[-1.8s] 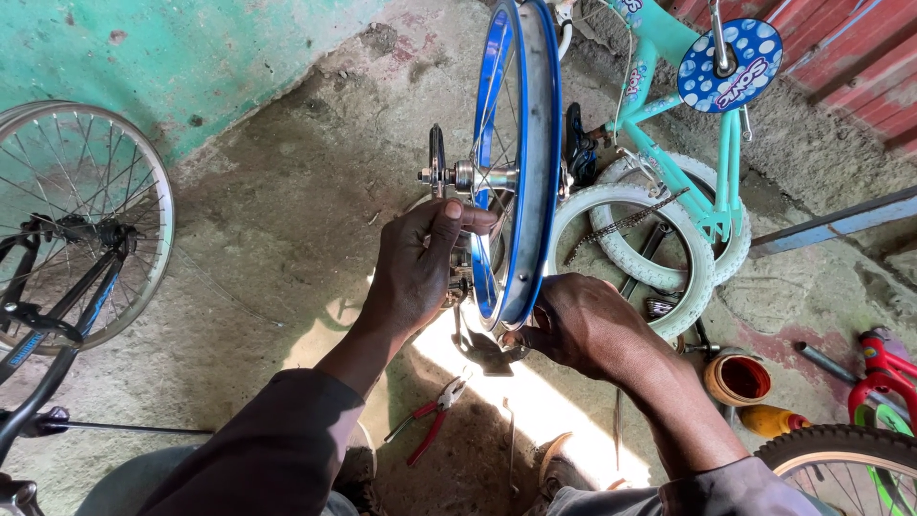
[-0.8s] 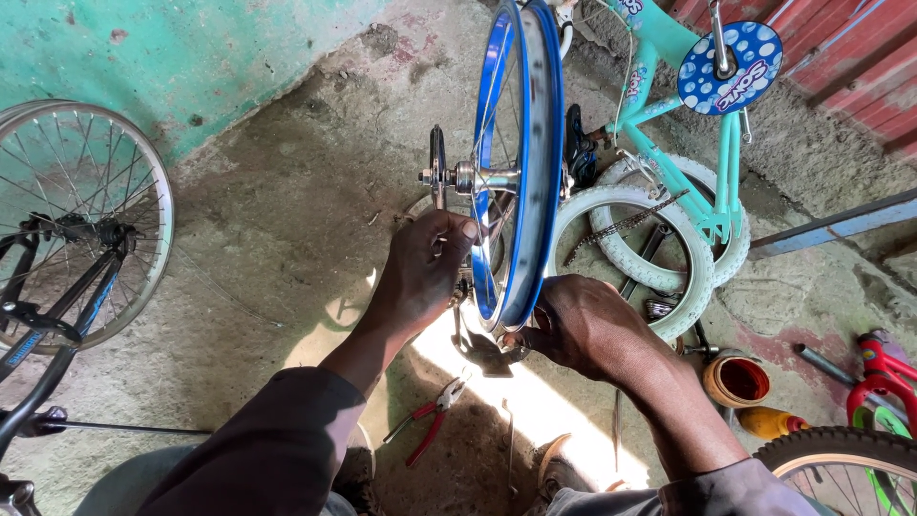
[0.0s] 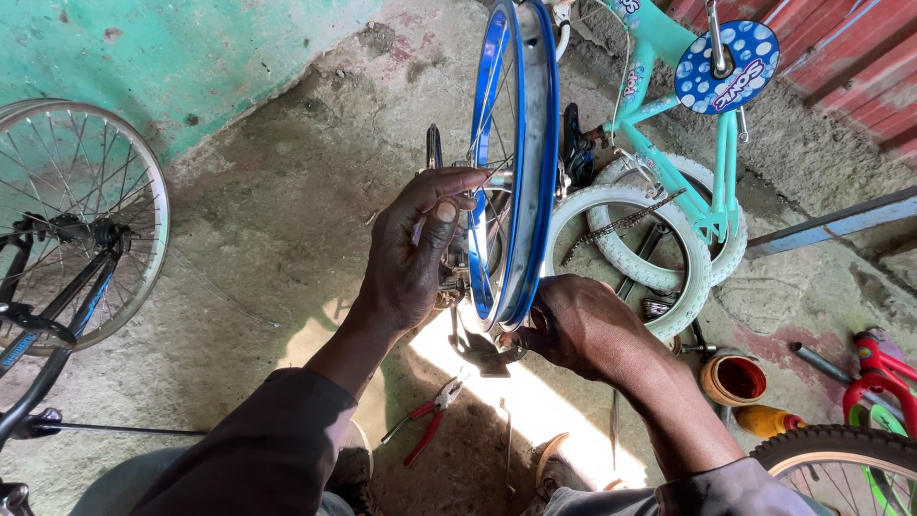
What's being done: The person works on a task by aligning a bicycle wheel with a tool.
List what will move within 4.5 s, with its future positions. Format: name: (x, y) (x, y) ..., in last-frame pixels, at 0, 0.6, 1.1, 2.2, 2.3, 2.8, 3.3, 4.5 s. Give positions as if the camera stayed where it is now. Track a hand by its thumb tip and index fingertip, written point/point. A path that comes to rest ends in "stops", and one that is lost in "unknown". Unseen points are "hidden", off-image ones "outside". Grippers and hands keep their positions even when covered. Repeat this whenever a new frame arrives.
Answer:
blue bicycle wheel: (513, 172) (514, 172) (515, 172) (515, 172) (515, 172) (514, 171) (530, 172) (539, 176)
small metal spoke key: (423, 226) hidden hidden (430, 248) (432, 243) (437, 238) hidden hidden
left hand: (446, 203)/(485, 182) (442, 201)/(481, 215) (448, 210)/(465, 217) (464, 218)/(483, 244) (461, 211)/(482, 228) (464, 213)/(493, 208) (490, 251)/(478, 218) (495, 267)/(488, 291)
right hand: (510, 331)/(541, 325) (514, 329)/(544, 328) (512, 331)/(542, 326) (519, 334)/(547, 330) (519, 332)/(547, 328) (522, 318)/(545, 320) (531, 293)/(521, 294) (518, 281)/(511, 265)

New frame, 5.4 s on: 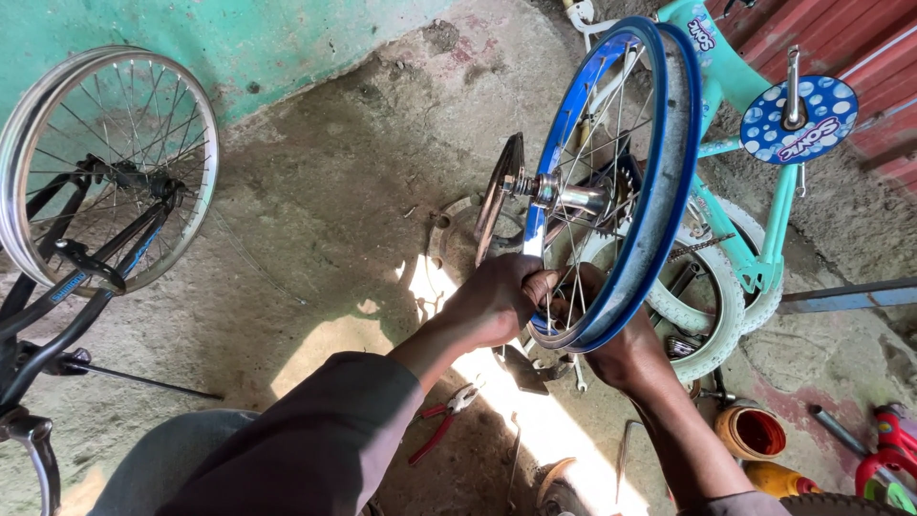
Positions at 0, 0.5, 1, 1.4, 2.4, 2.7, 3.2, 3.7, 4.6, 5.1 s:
blue bicycle wheel: (610, 191) (608, 189) (612, 188) (610, 190) (607, 187) (611, 191) (600, 194) (586, 185) (588, 184) (599, 182)
left hand: (546, 274)/(538, 300) (554, 277)/(545, 303) (509, 255)/(539, 262) (530, 280)/(543, 268) (531, 291)/(538, 284) (526, 259)/(538, 252) (467, 182)/(495, 191) (492, 209)/(509, 225) (503, 225)/(510, 244) (502, 234)/(504, 249)
right hand: (577, 295)/(565, 272) (610, 271)/(584, 264) (586, 283)/(587, 260) (589, 278)/(579, 267) (553, 298)/(554, 283) (613, 264)/(613, 258) (625, 261)/(623, 252) (619, 265)/(613, 254) (607, 263)/(601, 292) (589, 333)/(599, 326)

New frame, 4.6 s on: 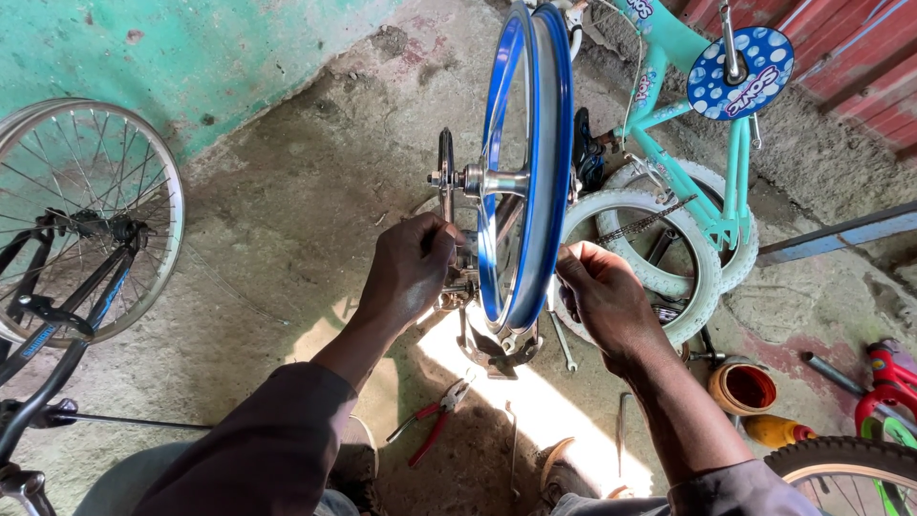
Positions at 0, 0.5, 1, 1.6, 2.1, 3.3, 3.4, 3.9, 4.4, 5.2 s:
blue bicycle wheel: (524, 175) (526, 173) (525, 173) (514, 204) (517, 215) (506, 200) (506, 200) (507, 187) (511, 181) (490, 181)
left hand: (450, 227)/(461, 244) (452, 236)/(457, 250) (452, 240)/(459, 238) (469, 252)/(477, 232) (399, 193)/(454, 221) (450, 223)/(477, 238) (457, 229)/(475, 248) (477, 241)/(495, 248) (402, 173)/(425, 191) (417, 174)/(429, 193)
right hand: (554, 250)/(553, 279) (537, 323)/(550, 314) (504, 342)/(540, 335) (506, 340)/(539, 333) (528, 345)/(531, 339) (479, 366)/(525, 348) (475, 363)/(522, 352) (514, 329)/(527, 318) (521, 306)/(531, 312) (594, 185)/(570, 217)

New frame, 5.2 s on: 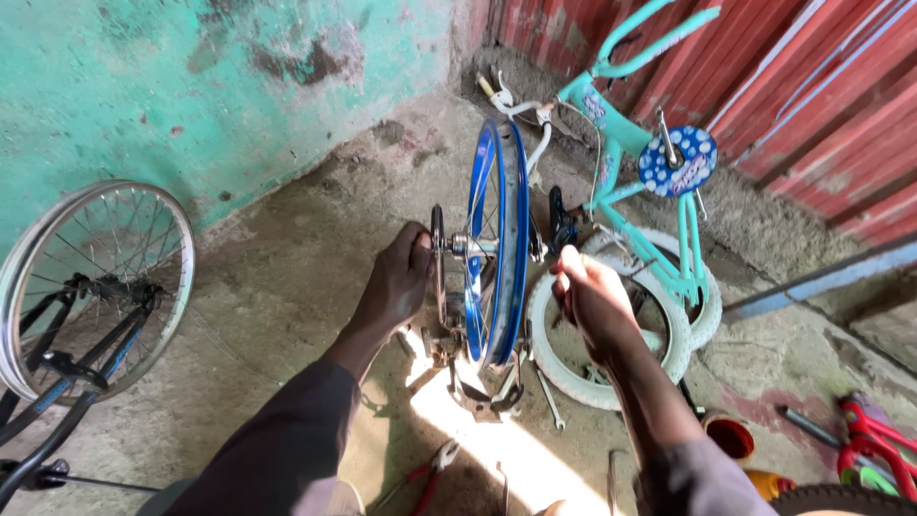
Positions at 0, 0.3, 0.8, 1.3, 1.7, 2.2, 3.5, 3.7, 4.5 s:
silver combination wrench: hidden hidden hidden hidden hidden (537, 283) (619, 245) (602, 211) (581, 217)
small metal spoke key: hidden hidden (465, 213) (451, 229) (432, 239) hidden hidden hidden hidden
left hand: (423, 238)/(432, 255) (410, 198)/(435, 218) (450, 201)/(457, 206) (444, 194)/(454, 199) (430, 203)/(441, 201) (409, 226)/(416, 238) (412, 233)/(422, 257) stops
right hand: (568, 246)/(551, 273) (596, 232)/(577, 261) (506, 381)/(511, 384) (520, 364)/(518, 375) (544, 345)/(550, 347) (542, 320)/(537, 292) (621, 231)/(611, 221) (605, 205)/(590, 194) (591, 200)/(554, 196)

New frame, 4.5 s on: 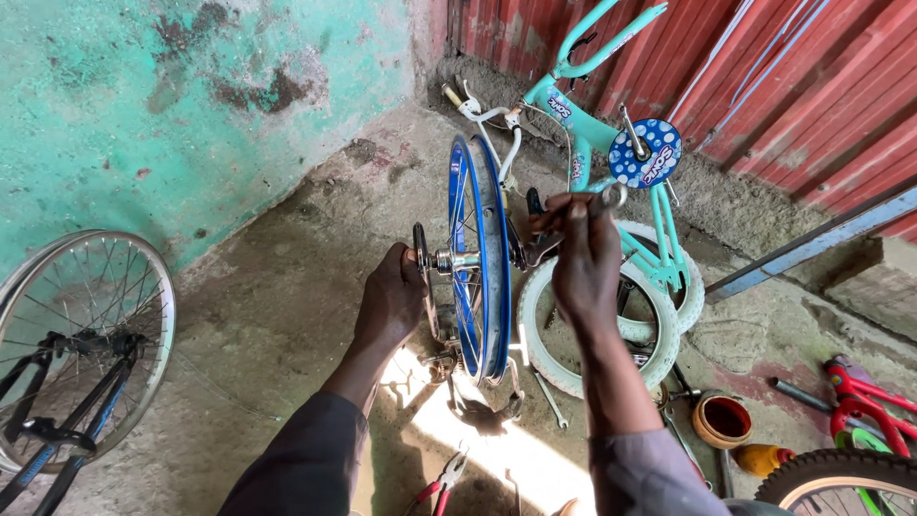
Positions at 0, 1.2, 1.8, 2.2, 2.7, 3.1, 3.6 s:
silver combination wrench: (573, 224) (533, 287) (574, 303) (572, 258) (531, 283) (551, 333) (534, 300)
right hand: (581, 206)/(545, 206) (538, 273)/(533, 268) (592, 305)/(573, 302) (598, 253)/(590, 245) (530, 297)/(509, 309) (527, 279)/(511, 313) (525, 309)/(531, 313)

